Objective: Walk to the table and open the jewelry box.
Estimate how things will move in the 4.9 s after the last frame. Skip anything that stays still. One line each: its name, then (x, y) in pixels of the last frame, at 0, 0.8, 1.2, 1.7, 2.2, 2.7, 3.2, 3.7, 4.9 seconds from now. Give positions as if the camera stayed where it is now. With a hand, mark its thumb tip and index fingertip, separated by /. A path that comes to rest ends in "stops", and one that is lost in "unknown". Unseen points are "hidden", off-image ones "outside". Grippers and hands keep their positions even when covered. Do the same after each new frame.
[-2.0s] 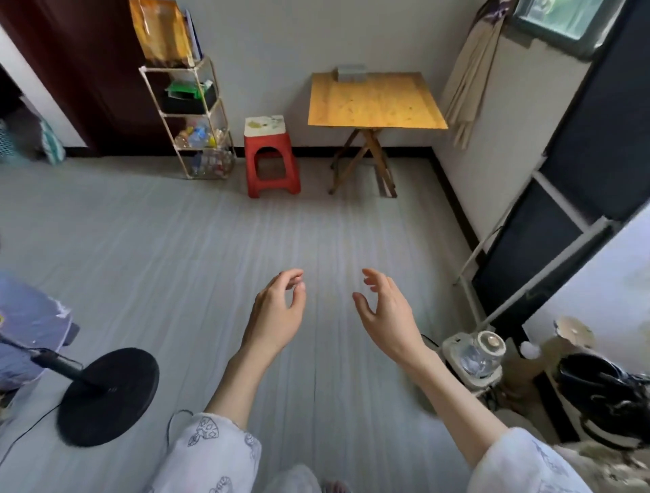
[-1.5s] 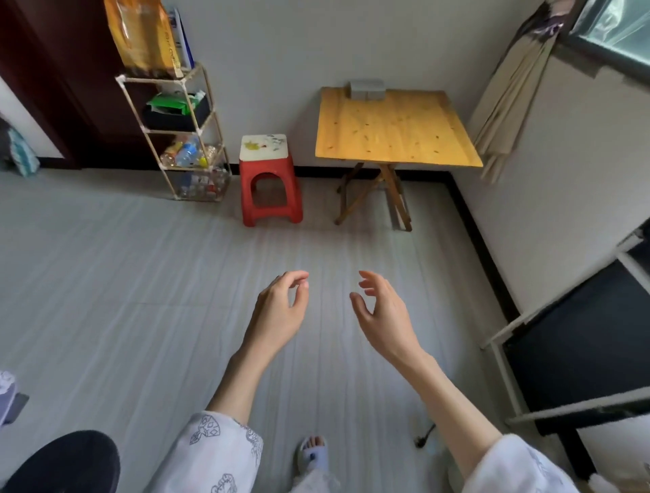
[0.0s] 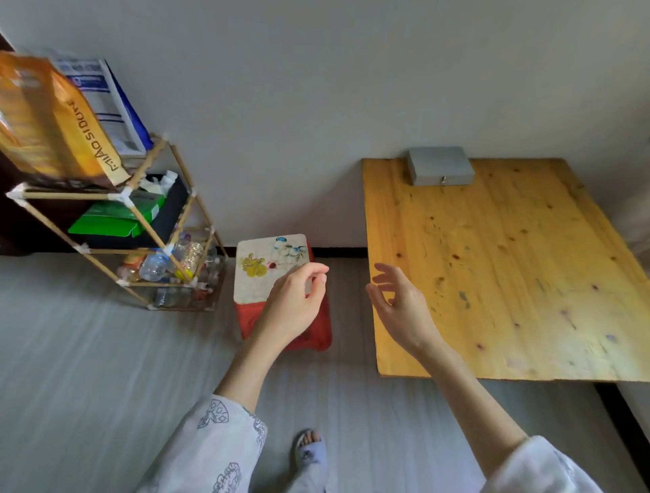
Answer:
gray jewelry box: (440, 166) (440, 166) (440, 166) (440, 166) (440, 166) (437, 170) (437, 168) (439, 159) (464, 173)
left hand: (321, 274)/(328, 266) (370, 155)/(376, 158) (401, 146)/(407, 149) (427, 139)/(432, 144) (429, 168)/(442, 163) (418, 188)/(441, 169) (418, 187)/(441, 170) (425, 165)/(448, 150) (476, 134)/(476, 132)
right hand: (369, 282)/(374, 262) (399, 164)/(407, 160) (418, 153)/(426, 151) (440, 151)/(449, 154) (442, 178)/(441, 185) (442, 181)/(441, 180) (447, 178)/(447, 179) (443, 176)/(439, 184) (476, 208)/(465, 219)

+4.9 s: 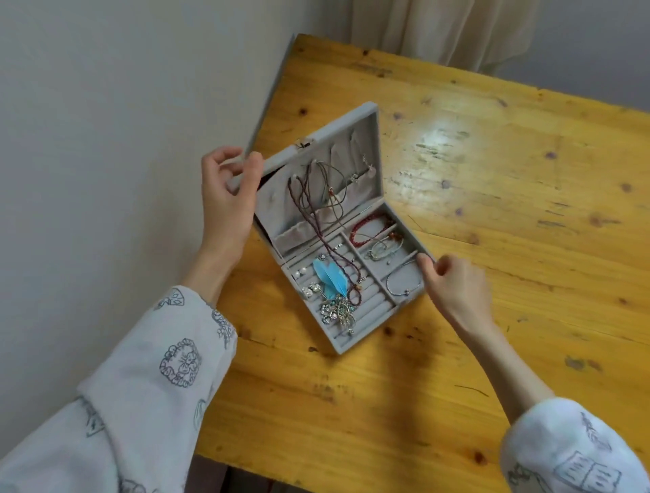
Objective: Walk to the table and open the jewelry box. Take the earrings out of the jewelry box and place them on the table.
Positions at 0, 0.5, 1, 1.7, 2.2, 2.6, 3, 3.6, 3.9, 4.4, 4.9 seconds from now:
gray jewelry box: (337, 234) (336, 246) (360, 311) (359, 326) (359, 326) (359, 326) (359, 326) (359, 326) (370, 313) (405, 204) (403, 196)
blue feather earring: (329, 289) (329, 289) (329, 289) (329, 289) (319, 290) (333, 289) (337, 307) (308, 376) (308, 347) (345, 259) (320, 277)
blue feather earring: (340, 287) (340, 287) (340, 287) (340, 287) (338, 298) (348, 289) (353, 306) (362, 354) (371, 324) (386, 278) (381, 263)
left hand: (258, 157)/(245, 150) (264, 216)/(272, 206) (290, 276)/(286, 251) (286, 347)/(296, 322) (283, 347)/(295, 328) (325, 368)/(321, 346) (310, 381)/(320, 389) (306, 405)/(309, 419) (307, 359)/(309, 373) (344, 252)/(347, 259) (323, 281)/(322, 279)
right hand: (421, 252)/(431, 281) (410, 247)/(411, 232) (422, 336)/(426, 328) (321, 374)/(303, 361) (316, 366)/(312, 358) (340, 349)/(334, 344) (347, 377)/(340, 382) (357, 391)/(357, 406) (357, 368)/(356, 362) (384, 248)/(385, 251) (358, 281)/(354, 286)

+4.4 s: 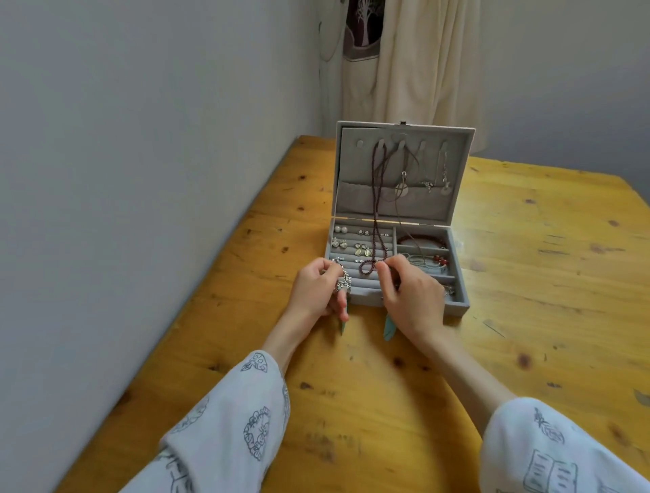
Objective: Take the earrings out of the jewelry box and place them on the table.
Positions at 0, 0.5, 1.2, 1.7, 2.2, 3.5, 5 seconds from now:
blue feather earring: (342, 297) (314, 303) (246, 357) (254, 329) (258, 311) stops
blue feather earring: (390, 323) (381, 296) (276, 398) (283, 333) (282, 317) (288, 315) (288, 315)
silver round drop earring: hidden (338, 261) (338, 261) (338, 261) (338, 261) (340, 261) (357, 326)
left hand: (339, 271)/(342, 278) (316, 287)/(315, 290) (231, 312)/(242, 304) (267, 290)/(267, 295) (257, 266)/(261, 262) (333, 251)/(337, 244) (343, 303)/(340, 307)
right hand: (380, 260)/(382, 272) (353, 279)/(350, 296) (267, 323)/(254, 356) (273, 283)/(272, 300) (286, 274)/(281, 270) (346, 250)/(341, 249) (362, 315)/(354, 312)

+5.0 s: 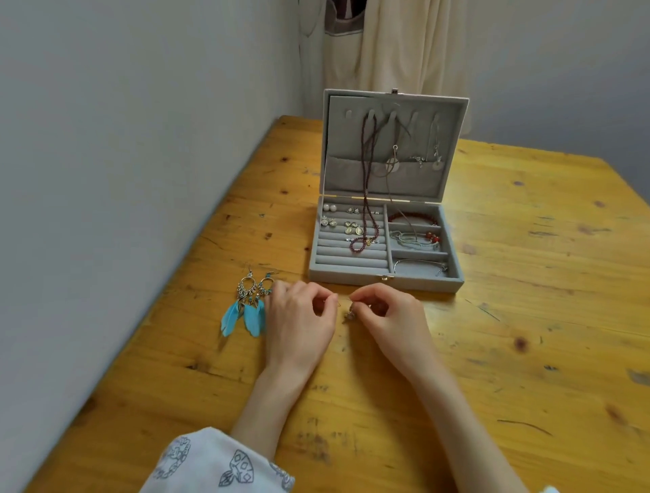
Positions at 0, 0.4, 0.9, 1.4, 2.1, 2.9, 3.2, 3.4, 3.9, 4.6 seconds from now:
round gold-rimmed earring: (324, 223) (324, 223) (324, 223) (326, 227) (328, 233) (365, 303) (361, 298) stops
round gold-rimmed earring: (332, 224) (332, 224) (332, 224) (332, 224) (346, 236) (371, 305) (373, 305) (378, 301) stops
left hand: (334, 291)/(330, 295) (332, 288)/(327, 292) (323, 263)/(327, 250) (325, 211)/(324, 197) (329, 221)/(332, 219) (368, 284)/(369, 282) (363, 280)/(367, 277) (352, 251)/(357, 251) (329, 197)/(331, 186) (330, 193)/(327, 185)
right hand: (354, 303)/(346, 300) (346, 292)/(339, 289) (370, 255)/(361, 250) (340, 214)/(335, 209) (340, 224)/(340, 227) (375, 294)/(369, 293) (381, 291)/(374, 293) (387, 261)/(383, 279) (348, 205)/(337, 201) (340, 200)/(342, 200)

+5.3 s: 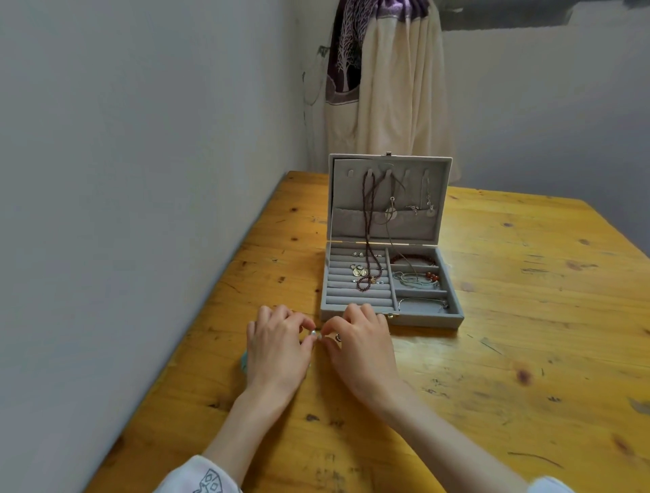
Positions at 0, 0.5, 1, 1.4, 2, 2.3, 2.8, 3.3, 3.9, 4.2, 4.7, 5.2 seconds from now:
white pearl earring: (313, 333) (314, 334) (322, 328) (328, 323) stops
small sparkly stud earring: (354, 254) (354, 254) (354, 254) (354, 254) (359, 256) (361, 257) (385, 295) (415, 344) stops
small sparkly stud earring: (361, 254) (361, 254) (361, 254) (361, 254) (364, 256) (366, 257) (417, 332) (420, 343) stops
gold teardrop earring: (355, 271) (355, 271) (355, 271) (355, 271) (355, 271) (355, 271) (355, 271) (355, 271) (355, 271) (355, 271) (354, 276) (354, 294)
gold teardrop earring: (364, 271) (364, 271) (364, 271) (364, 271) (364, 271) (364, 271) (364, 271) (364, 271) (364, 271) (364, 271) (360, 274) (377, 295)
left hand: (319, 322)/(317, 309) (316, 324)/(317, 304) (330, 290)/(332, 279) (347, 252)/(350, 243) (357, 245)/(356, 237) (361, 248)/(357, 247) (407, 319)/(400, 315) (422, 325)/(417, 318) (353, 275)/(356, 262) (352, 262)/(354, 248) (357, 261)/(354, 259) (353, 287)/(351, 285)
right hand: (321, 349)/(327, 341) (324, 346)/(328, 338) (367, 293)/(364, 288) (370, 242)/(362, 238) (364, 247)/(361, 245) (366, 248)/(365, 252) (412, 328)/(416, 332) (420, 332)/(416, 334) (397, 276)/(389, 276) (381, 254)/(372, 252) (360, 262)/(357, 264) (368, 282)/(367, 283)

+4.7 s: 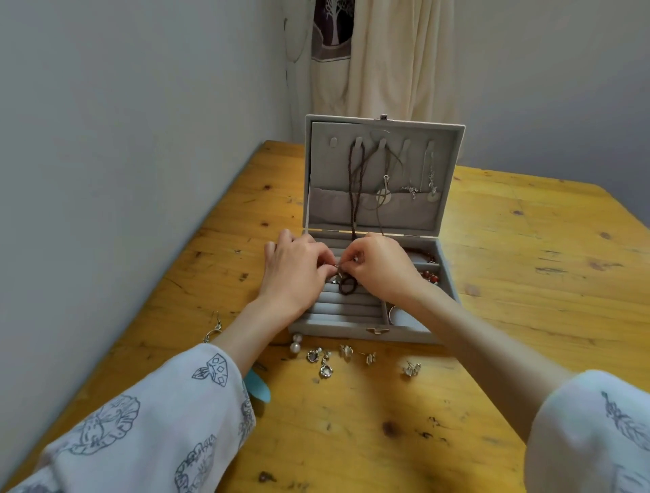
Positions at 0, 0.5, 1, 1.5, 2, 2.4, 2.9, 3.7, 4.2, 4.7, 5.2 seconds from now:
gold teardrop earring: (334, 274) (329, 309) (281, 436) (285, 405) stops
gold teardrop earring: (341, 272) (360, 310) (311, 442) (307, 406) stops
tiny silver stud earring: hidden hidden (333, 284) (333, 284) (333, 284) (334, 284) (336, 284) (330, 386) (346, 415) stops
tiny silver stud earring: hidden hidden (339, 285) (339, 285) (339, 285) (340, 284) (341, 284) (352, 373) (352, 414) stops
left hand: (338, 256)/(336, 252) (328, 298)/(327, 294) (291, 408)/(290, 412) (294, 379)/(293, 379) (326, 280)/(332, 273) (337, 271)/(341, 259) (342, 271)/(337, 273) (332, 371)/(331, 377) (353, 395)/(347, 385) (339, 382)/(342, 370) (365, 289)/(370, 274)
right hand: (342, 256)/(338, 258) (349, 291)/(348, 293) (297, 421)/(297, 430) (293, 379)/(288, 382) (375, 283)/(370, 280) (350, 268)/(328, 264) (337, 272)/(336, 276) (348, 363)/(347, 368) (351, 399)/(350, 398) (362, 390)/(356, 387) (379, 276)/(370, 267)

